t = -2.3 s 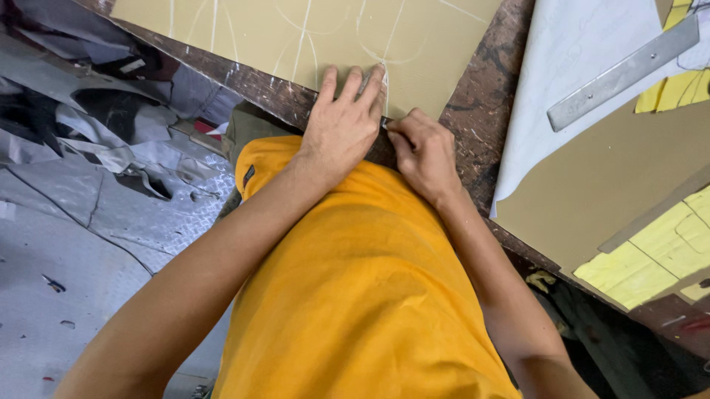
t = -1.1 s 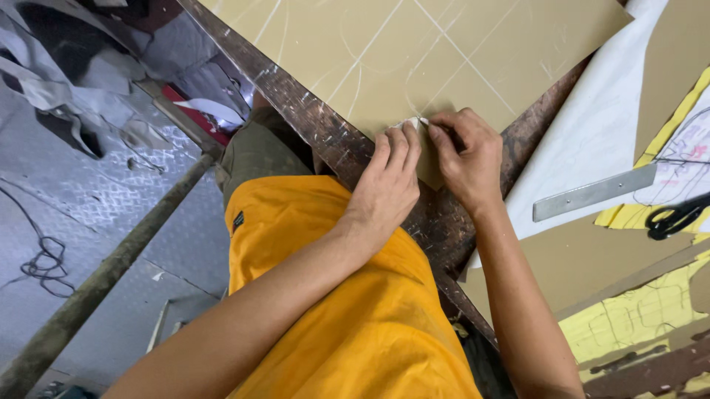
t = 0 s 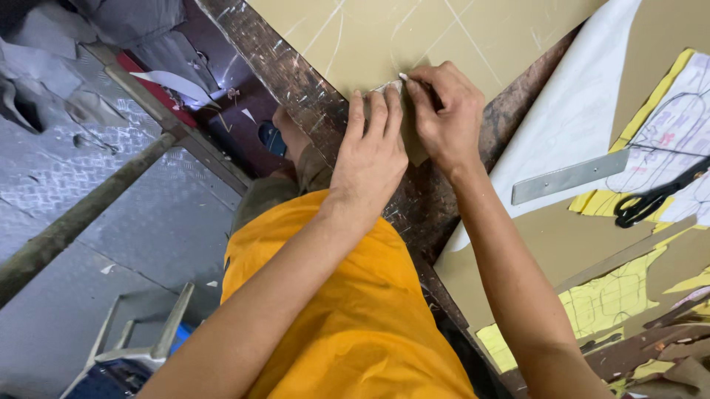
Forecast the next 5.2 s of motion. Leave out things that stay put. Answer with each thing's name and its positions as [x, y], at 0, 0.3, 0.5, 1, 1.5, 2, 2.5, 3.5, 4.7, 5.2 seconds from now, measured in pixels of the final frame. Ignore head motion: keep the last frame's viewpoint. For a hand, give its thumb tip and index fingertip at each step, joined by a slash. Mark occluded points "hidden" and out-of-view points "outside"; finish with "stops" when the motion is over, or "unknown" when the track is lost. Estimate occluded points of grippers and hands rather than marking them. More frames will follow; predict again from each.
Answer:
small white chalk stick: [404, 78] [410, 78] [407, 75] [401, 79] [373, 88] [357, 98] [338, 109] [392, 80] [336, 97] [378, 87]
small white curved paper template: [389, 88] [383, 91] [382, 90] [383, 90] [369, 95] hidden hidden [380, 93] hidden [376, 95]
left hand: [389, 145]/[382, 107] [397, 146]/[385, 110] [398, 147]/[387, 103] [397, 153]/[380, 116] [397, 151]/[378, 120] [395, 156]/[374, 125] [397, 164]/[384, 132] [396, 152]/[374, 116] stops
right hand: [416, 80]/[416, 73] [422, 80]/[419, 69] [417, 79]/[412, 69] [414, 79]/[410, 72] [389, 85]/[380, 80] [371, 94]/[361, 89] [354, 102]/[342, 98] [402, 77]/[398, 73] [356, 89]/[350, 89] [390, 82]/[385, 76]

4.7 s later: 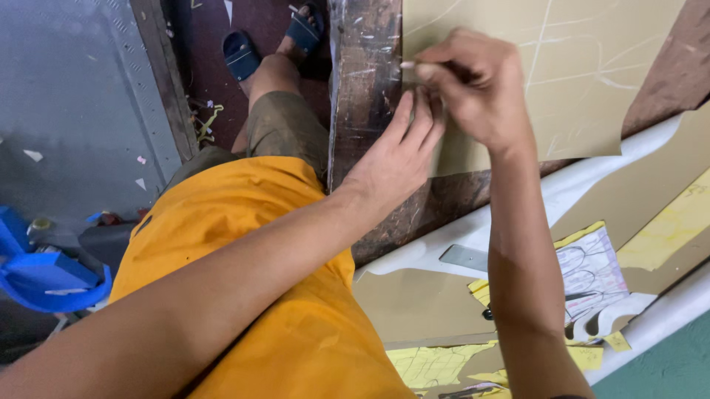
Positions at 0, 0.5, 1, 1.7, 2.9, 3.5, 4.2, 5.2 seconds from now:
small white chalk stick: [408, 65] [446, 89] [399, 82] [473, 94] [432, 70] [469, 97] [468, 107] [446, 125]
small white curved paper template: hidden [437, 94] [439, 95] [441, 96] [434, 100] [449, 94] hidden [441, 112]
left hand: [409, 162]/[419, 118] [411, 161]/[417, 115] [404, 168]/[414, 128] [412, 158]/[425, 109] [413, 161]/[420, 115] [420, 144]/[430, 107] [429, 123]/[454, 94] [439, 100]/[448, 96]
right hand: [431, 74]/[428, 69] [458, 93]/[461, 84] [417, 85]/[412, 76] [483, 94]/[485, 90] [441, 70]/[442, 62] [475, 108]/[480, 98] [472, 118]/[478, 110] [447, 137]/[449, 130]

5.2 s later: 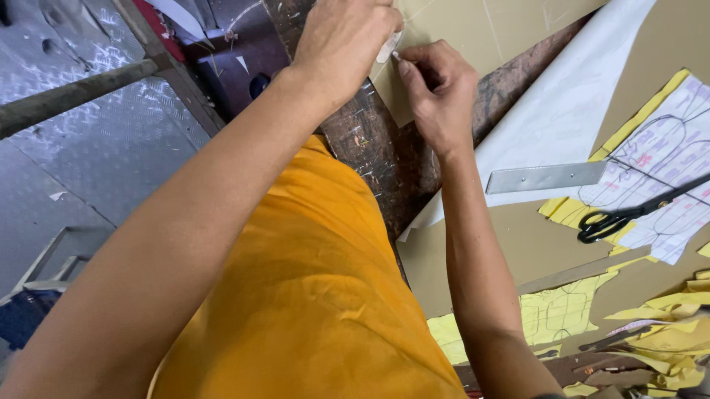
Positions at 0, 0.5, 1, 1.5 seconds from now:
small white chalk stick: [396, 55] [382, 66] [418, 58] [464, 40]
left hand: [378, 36]/[387, 28] [380, 37]/[386, 30] [372, 38]/[393, 25] [377, 72]/[400, 25]
right hand: [403, 66]/[402, 58] [390, 79]/[390, 71] [425, 70]/[424, 62] [469, 57]/[470, 30]

